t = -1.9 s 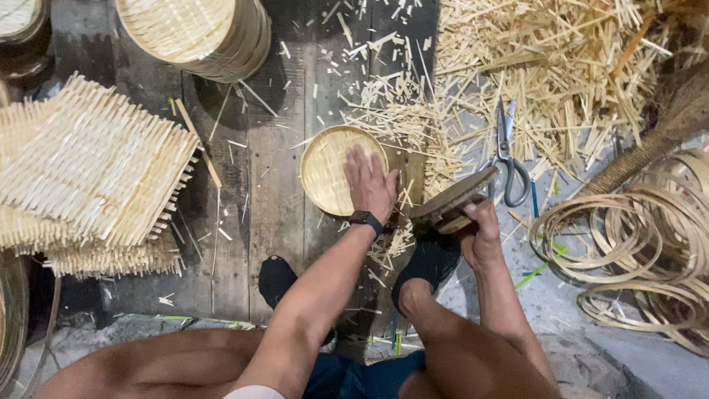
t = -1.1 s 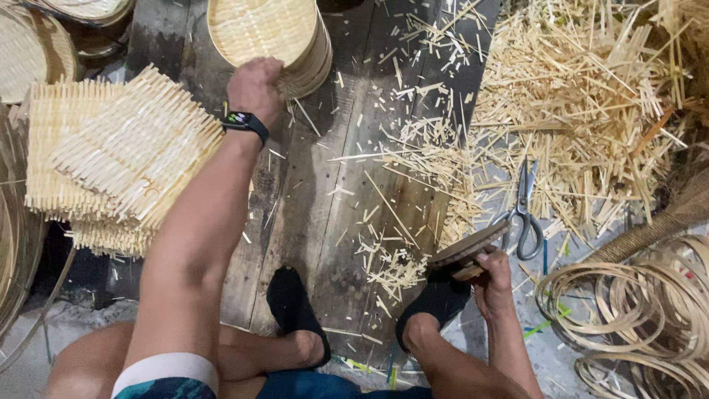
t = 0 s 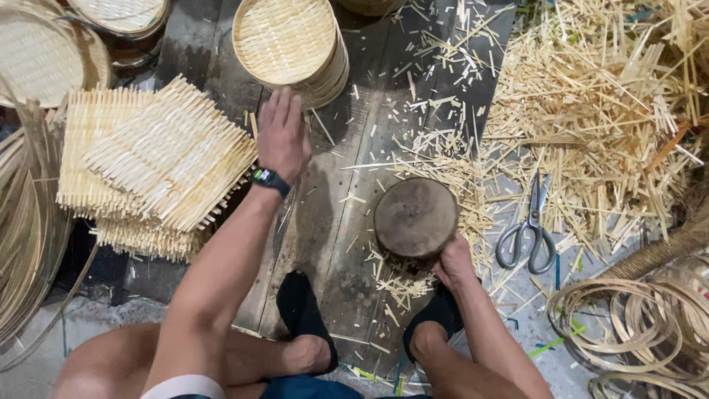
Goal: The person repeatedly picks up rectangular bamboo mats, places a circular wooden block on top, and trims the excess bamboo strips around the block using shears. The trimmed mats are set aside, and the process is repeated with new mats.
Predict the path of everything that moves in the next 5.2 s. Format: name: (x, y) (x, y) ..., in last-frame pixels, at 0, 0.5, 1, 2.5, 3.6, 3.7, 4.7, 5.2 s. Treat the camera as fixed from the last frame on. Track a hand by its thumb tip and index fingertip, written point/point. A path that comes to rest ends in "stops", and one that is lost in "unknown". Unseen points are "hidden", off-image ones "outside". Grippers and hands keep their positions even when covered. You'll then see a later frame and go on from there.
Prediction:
woven bamboo mat: (173, 153) (166, 146) (171, 150) (410, 218) (422, 221) stops
thin bamboo hoop: hidden hidden hidden hidden (625, 320) (621, 331) (544, 286) (471, 275)
left hand: (303, 124)/(296, 93) (207, 178)/(181, 155) (198, 196)/(175, 167) (367, 209)/(346, 189) (362, 206)/(351, 189) (359, 202)/(345, 183) (478, 219)/(496, 229) (422, 216)/(421, 232)
right hand: (434, 228)/(429, 219) (418, 259)/(413, 263) (417, 261)/(413, 262) (443, 232)/(446, 231) (575, 316)/(596, 319) (581, 337)/(599, 337) (645, 335)/(624, 336) (564, 272)/(531, 265)

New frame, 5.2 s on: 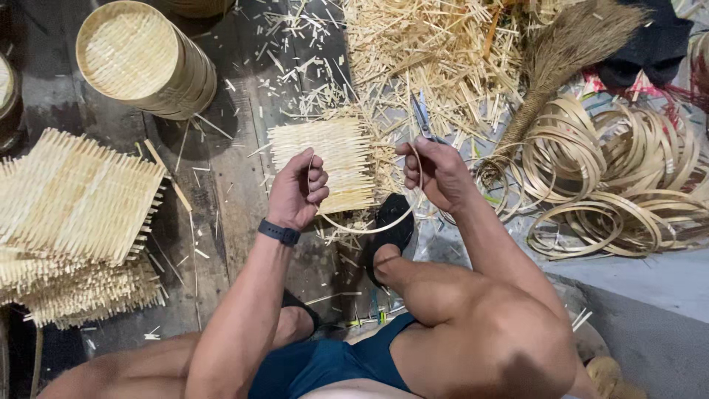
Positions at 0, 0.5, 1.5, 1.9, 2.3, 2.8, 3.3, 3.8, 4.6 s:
thin bamboo hoop: (364, 180) (370, 229) (332, 124) (335, 176) (312, 156) (320, 176) (323, 175) (326, 176) (329, 169)
left hand: (307, 153)/(312, 166) (335, 150)/(347, 158) (246, 123)/(271, 136) (276, 134)/(275, 156) (255, 142)/(264, 147) (283, 178)/(277, 173) (286, 178)/(279, 174) (288, 180)/(281, 176) (315, 147)/(318, 131)
right hand: (420, 140)/(401, 150) (384, 163)/(376, 158) (422, 98)/(390, 109) (381, 127)/(366, 148) (364, 149)/(366, 142) (357, 166)/(361, 158) (361, 163)/(363, 157) (364, 166)/(365, 160) (317, 222)/(312, 174)

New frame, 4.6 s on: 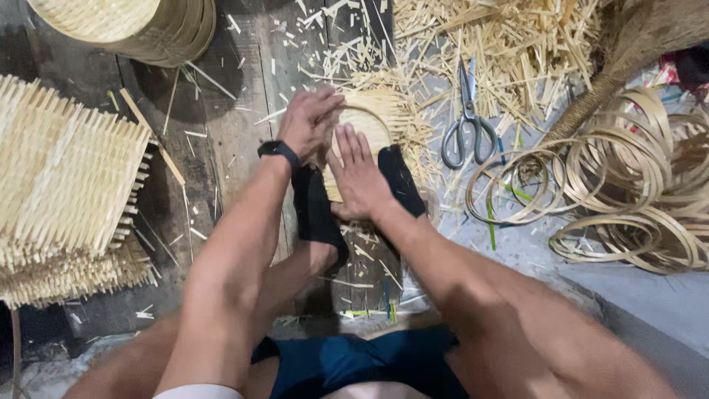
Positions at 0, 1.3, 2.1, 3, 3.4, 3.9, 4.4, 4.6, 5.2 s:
circular wooden block: hidden hidden (343, 133) (339, 163) (344, 165) (348, 169) (348, 171) (346, 167) (368, 156)
woven bamboo mat: (357, 139) (350, 139) (342, 137) (338, 161) (344, 165) (348, 169) (348, 171) (346, 167) (363, 153)
thin bamboo hoop: (352, 144) (352, 140) (345, 140) (339, 164) (344, 165) (348, 169) (348, 171) (346, 167) (368, 156)
metal shears: (469, 117) (469, 117) (459, 113) (456, 153) (407, 167) (401, 153) (401, 151) (424, 148) (400, 143)
left hand: (337, 114)/(343, 92) (343, 77)/(338, 88) (331, 183)/(341, 166) (359, 192)/(362, 143) (376, 180)/(337, 141) (372, 196)/(355, 144) (363, 206)/(363, 150) (376, 194)/(348, 143) (385, 186)/(372, 132)
right hand: (332, 207)/(331, 148) (365, 75)/(372, 108) (485, 149)/(491, 147) (449, 168)/(453, 165) (411, 182)/(430, 164) (417, 167)/(434, 152) (418, 168)/(434, 156) (426, 167)/(449, 154) (427, 164)/(452, 144)

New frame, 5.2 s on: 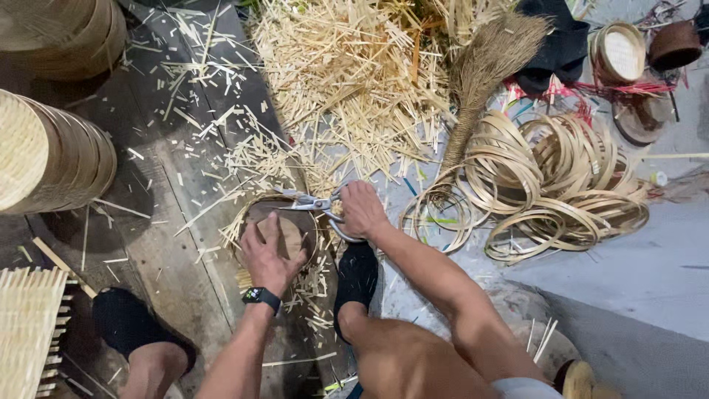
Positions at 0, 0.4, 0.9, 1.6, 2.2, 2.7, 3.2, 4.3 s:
circular wooden block: (278, 233) (278, 233) (281, 234) (274, 235) (279, 247) (273, 255) (274, 261) (283, 261)
thin bamboo hoop: (278, 233) (278, 233) (280, 234) (275, 235) (278, 247) (269, 256) (269, 262) (282, 258)
metal shears: (319, 206) (320, 201) (317, 201) (322, 204) (306, 208) (305, 216) (308, 220) (342, 179)
left hand: (303, 253)/(273, 212) (294, 261)/(282, 213) (300, 259)/(280, 212) (300, 253)/(270, 212) (288, 274)/(287, 223) (289, 276)/(273, 227) (276, 288)/(285, 238) (270, 232)/(257, 224)
right hand: (338, 220)/(352, 197) (335, 217)/(350, 195) (334, 218)/(349, 194) (343, 210)/(348, 194) (333, 220)/(339, 199) (327, 225)/(334, 203) (327, 223)/(337, 209) (299, 228)/(306, 227)

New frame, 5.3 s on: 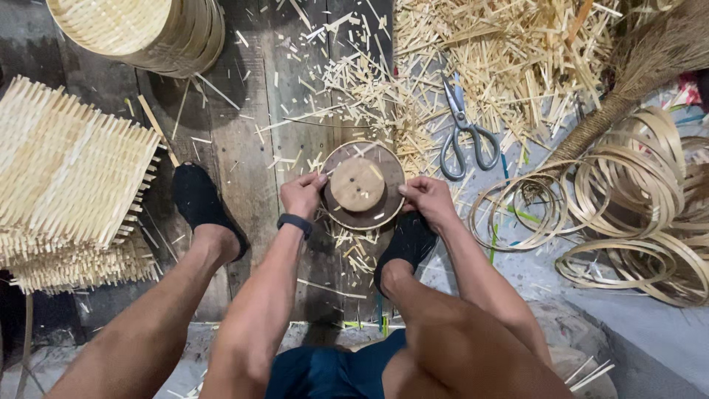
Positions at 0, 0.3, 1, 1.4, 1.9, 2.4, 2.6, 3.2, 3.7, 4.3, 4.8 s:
circular wooden block: (360, 185) (361, 184) (370, 180) (383, 174) (427, 180) (425, 184) (426, 180) (423, 176) (378, 148) (370, 150) (358, 152)
woven bamboo mat: hidden hidden (360, 169) (373, 166) (327, 159) (333, 155) (267, 49) outside outside stops
woven bamboo mat: (71, 163) (71, 163) (71, 163) (71, 163) (71, 163) (71, 163) (71, 163) (71, 163) (71, 163) (65, 147) outside
thin bamboo hoop: (362, 185) (362, 184) (362, 173) (375, 168) hidden hidden hidden hidden hidden hidden hidden
left hand: (321, 175)/(317, 173) (339, 208)/(341, 199) (340, 205)/(333, 185) (369, 172)/(367, 157) (285, 172)/(294, 175) (304, 203)/(320, 187) (256, 119)/(269, 108) (155, 37)/(166, 36) (188, 97)/(153, 61) (139, 178)/(93, 151) outside
right hand: (401, 189)/(401, 189) (395, 204)/(393, 203) (390, 192)/(403, 178) (369, 206)/(389, 180) (445, 197)/(435, 168) (442, 201)/(435, 166) (442, 197)/(434, 165) (436, 189)/(431, 164) (402, 151)/(388, 142) (398, 180)/(390, 180) (399, 189)/(391, 189)

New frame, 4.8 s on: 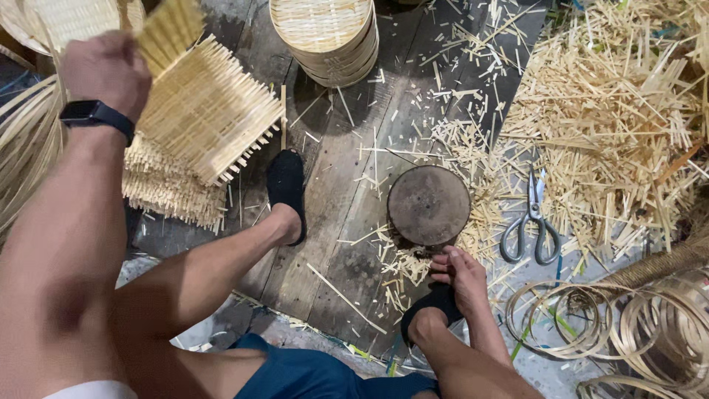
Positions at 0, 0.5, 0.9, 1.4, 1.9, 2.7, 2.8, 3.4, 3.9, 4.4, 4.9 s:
woven bamboo mat: (166, 33) (420, 165) (431, 212) (422, 209) stops
thin bamboo hoop: hidden hidden hidden hidden (583, 333) (452, 235) (448, 232) (427, 210) (421, 198) (423, 209) (420, 208)
left hand: (129, 46)/(137, 43) (372, 218)/(385, 203) (392, 210)/(379, 190) (378, 203)/(372, 196) (368, 188)/(349, 168) (403, 171)/(410, 201) (395, 173)/(403, 201) (377, 155)/(383, 180) (373, 161)/(380, 171) (381, 196)/(381, 187) (380, 193)/(378, 184)
right hand: (454, 252)/(444, 249) (484, 238)/(464, 228) (459, 233)/(465, 229) (454, 226)/(465, 222) (541, 295)/(568, 303) (539, 237)/(528, 228) (530, 217)/(502, 221) (508, 196)/(481, 214) (476, 206)/(478, 202) (465, 220)/(472, 214) (463, 219)/(470, 213)

